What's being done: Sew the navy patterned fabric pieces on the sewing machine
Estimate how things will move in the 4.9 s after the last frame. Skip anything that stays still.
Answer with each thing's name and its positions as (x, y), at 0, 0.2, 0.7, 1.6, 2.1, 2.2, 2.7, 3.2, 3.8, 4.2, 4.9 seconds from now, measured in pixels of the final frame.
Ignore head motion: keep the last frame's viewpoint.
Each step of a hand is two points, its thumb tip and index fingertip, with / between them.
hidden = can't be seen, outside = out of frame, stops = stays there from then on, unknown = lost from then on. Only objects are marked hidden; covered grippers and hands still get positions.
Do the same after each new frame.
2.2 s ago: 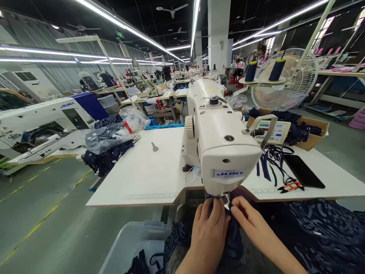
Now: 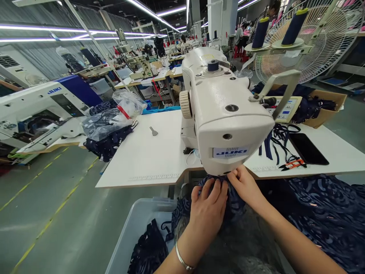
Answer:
navy patterned garment piece: (227, 198) (227, 198) (229, 198) (235, 191) (233, 195) (229, 196) (209, 187) (206, 187) (203, 188) stops
left hand: (222, 195)/(227, 183) (223, 193)/(225, 181) (225, 192)/(223, 179) (242, 204)/(225, 181) (223, 206)/(224, 183) (208, 206)/(216, 184) (193, 193)/(199, 177) (213, 199)/(222, 189) (214, 199)/(224, 188) (214, 197)/(223, 185) (215, 196)/(224, 184)
right hand: (227, 171)/(229, 171) (227, 169)/(231, 171) (226, 167)/(230, 170) (251, 181)/(250, 183) (269, 186)/(264, 187) (264, 192)/(263, 200) (226, 179)/(226, 176) (232, 180)/(228, 174) (228, 175)/(218, 172) (228, 174)/(219, 173) (226, 174)/(225, 180)

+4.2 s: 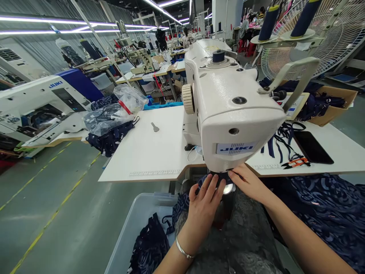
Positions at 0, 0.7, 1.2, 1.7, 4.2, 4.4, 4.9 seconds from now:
navy patterned garment piece: (202, 185) (202, 185) (201, 185) (202, 186) (241, 204) (224, 211) (224, 212)
left hand: (215, 193)/(224, 182) (216, 192)/(225, 181) (216, 194)/(225, 181) (211, 193)/(223, 181) (177, 184)/(179, 186) (222, 197)/(219, 204) (217, 201)/(225, 197)
right hand: (230, 171)/(220, 170) (228, 170)/(226, 177) (229, 171)/(230, 181) (230, 171)/(229, 180) unknown

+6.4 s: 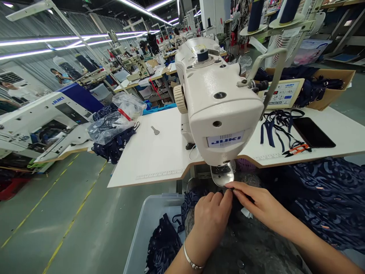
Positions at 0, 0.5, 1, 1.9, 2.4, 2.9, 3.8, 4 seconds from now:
navy patterned garment piece: (233, 207) (232, 202) (224, 201) (216, 199) (215, 199) (211, 196) (215, 177) (214, 177)
left hand: (227, 199)/(229, 194) (227, 198)/(231, 192) (219, 193)/(220, 189) (230, 200)/(232, 204) (233, 204)/(234, 197) (232, 195)/(234, 196) (224, 190)/(230, 179) (227, 187)/(228, 175)
right hand: (237, 193)/(227, 186) (239, 191)/(234, 183) (236, 193)/(237, 199) (236, 196)/(233, 196) (241, 201)/(240, 204) (235, 188)/(233, 190) (228, 160)/(227, 161) (226, 157)/(224, 157)

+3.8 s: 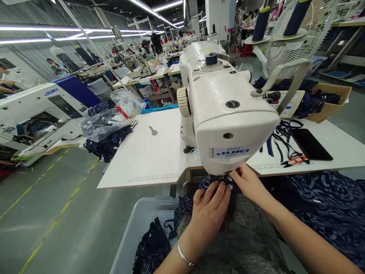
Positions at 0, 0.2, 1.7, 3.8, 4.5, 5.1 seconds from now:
navy patterned garment piece: (214, 185) (213, 185) (200, 192) (325, 203) (336, 207) hidden
navy patterned garment piece: hidden hidden hidden (199, 207) (215, 210) (221, 219)
left hand: (223, 200)/(229, 189) (226, 198)/(228, 185) (227, 194)/(224, 179) (192, 203)/(196, 201) (196, 188)/(196, 188) (221, 215)/(219, 214)
right hand: (228, 168)/(227, 169) (226, 165)/(223, 165) (223, 162)/(218, 161) (332, 183)/(330, 187) (234, 219)/(234, 218) (230, 217)/(226, 217)

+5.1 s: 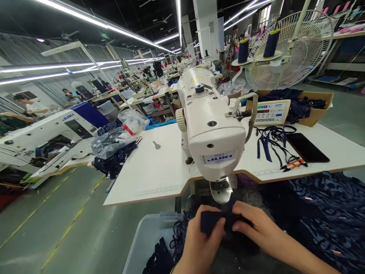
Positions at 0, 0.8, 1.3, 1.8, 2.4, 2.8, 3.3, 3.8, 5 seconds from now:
navy patterned garment piece: (222, 225) (232, 207) (230, 209) (230, 209) (230, 210) (229, 210) (232, 207) (214, 212) hidden
left hand: (221, 219)/(221, 219) (221, 207)/(226, 194) (220, 205)/(224, 190) (218, 207)/(224, 190) (219, 207)/(223, 190) (218, 206)/(221, 190) (221, 203)/(224, 189) (184, 204)/(188, 200) (211, 211)/(217, 207)
right hand: (231, 222)/(228, 222) (235, 185)/(230, 178) (228, 180)/(227, 187) (228, 179)/(230, 189) (226, 180)/(228, 189) (226, 179)/(226, 187) (236, 192)/(234, 194) (234, 194)/(232, 196) unknown

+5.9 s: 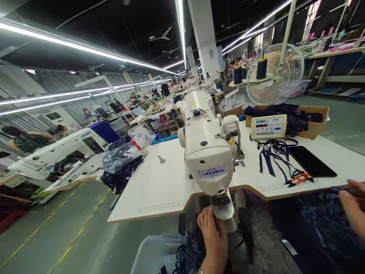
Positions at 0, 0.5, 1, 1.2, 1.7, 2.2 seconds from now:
metal bobbin case: hidden hidden (234, 232) (236, 239) (174, 192) (175, 185)
small dark bobbin: hidden hidden hidden hidden (274, 194) (212, 89)
left hand: (216, 218)/(215, 207) (222, 212)/(219, 207) (235, 235)/(236, 237) (234, 249)/(237, 229) (179, 190)/(176, 187) (180, 183)/(168, 178)

